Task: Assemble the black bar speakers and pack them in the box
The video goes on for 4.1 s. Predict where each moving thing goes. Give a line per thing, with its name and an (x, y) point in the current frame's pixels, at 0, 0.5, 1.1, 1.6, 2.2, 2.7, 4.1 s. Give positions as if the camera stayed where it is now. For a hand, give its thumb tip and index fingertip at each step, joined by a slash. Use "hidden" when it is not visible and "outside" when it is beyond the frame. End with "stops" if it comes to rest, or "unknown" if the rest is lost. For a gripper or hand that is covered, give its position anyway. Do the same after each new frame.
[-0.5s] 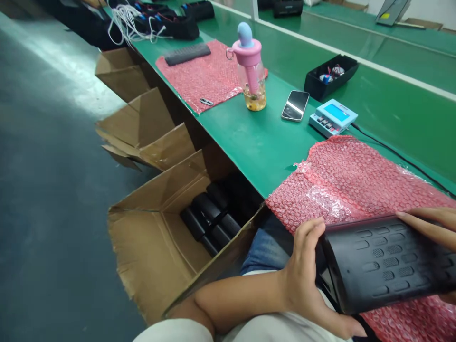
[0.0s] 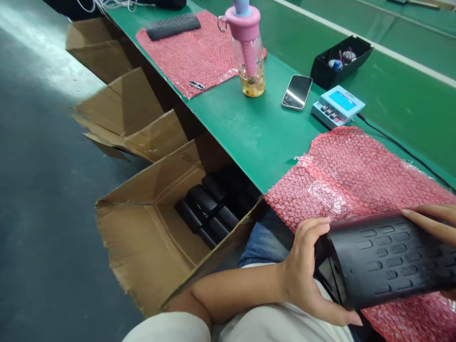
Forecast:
black textured speaker cover: (392, 258) (389, 257) (387, 226) (386, 228) (387, 227) (387, 227) (380, 227)
left hand: outside/(326, 229) (354, 320)/(337, 243) (336, 239)/(344, 206) (347, 243)/(349, 207) (346, 244)/(349, 207) (347, 244)/(347, 207) (347, 244)/(350, 208)

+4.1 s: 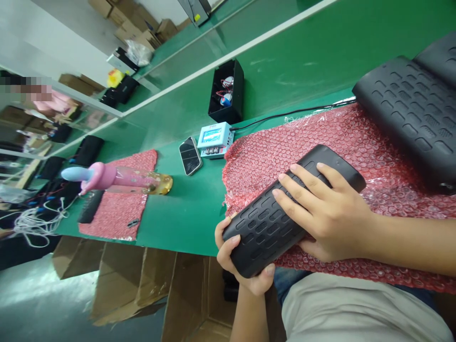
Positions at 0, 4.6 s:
black textured speaker cover: (292, 211) (197, 214)
black textured speaker cover: (408, 120) outside
left hand: (273, 260)/(240, 240) (300, 211)/(299, 201)

